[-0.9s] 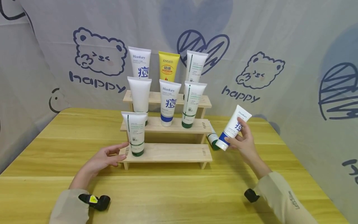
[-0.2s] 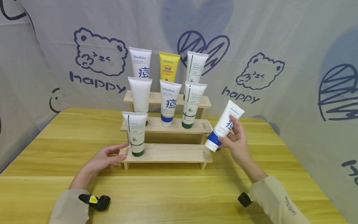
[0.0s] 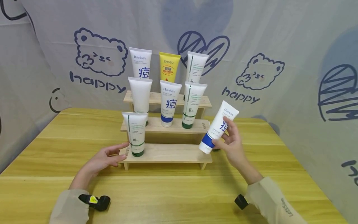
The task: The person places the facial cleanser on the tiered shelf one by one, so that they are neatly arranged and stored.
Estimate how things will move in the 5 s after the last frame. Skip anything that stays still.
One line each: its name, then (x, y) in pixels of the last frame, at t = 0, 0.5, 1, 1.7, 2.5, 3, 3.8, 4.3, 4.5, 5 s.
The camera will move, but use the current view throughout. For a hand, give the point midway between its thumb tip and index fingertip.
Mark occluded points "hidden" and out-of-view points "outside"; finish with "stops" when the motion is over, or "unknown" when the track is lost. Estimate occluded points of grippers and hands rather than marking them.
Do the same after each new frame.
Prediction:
white and blue Hankey cleanser tube: (219, 127) (203, 127) (187, 128) (172, 131) (164, 134) stops
right hand: (214, 127) (198, 129) (182, 131) (168, 134) (161, 139) (166, 139) (197, 134) (215, 129) stops

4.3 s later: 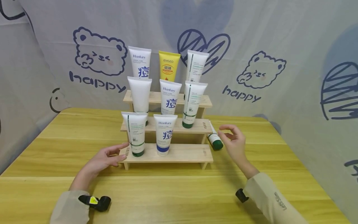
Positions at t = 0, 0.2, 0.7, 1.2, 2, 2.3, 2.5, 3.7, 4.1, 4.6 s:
white cleanser tube with green cap: (214, 137) (214, 137) (214, 137) (214, 137) (213, 137) (213, 137) (214, 137) (231, 125) stops
right hand: (216, 129) (218, 128) (217, 126) (212, 130) (209, 133) (210, 133) (210, 133) (226, 128) stops

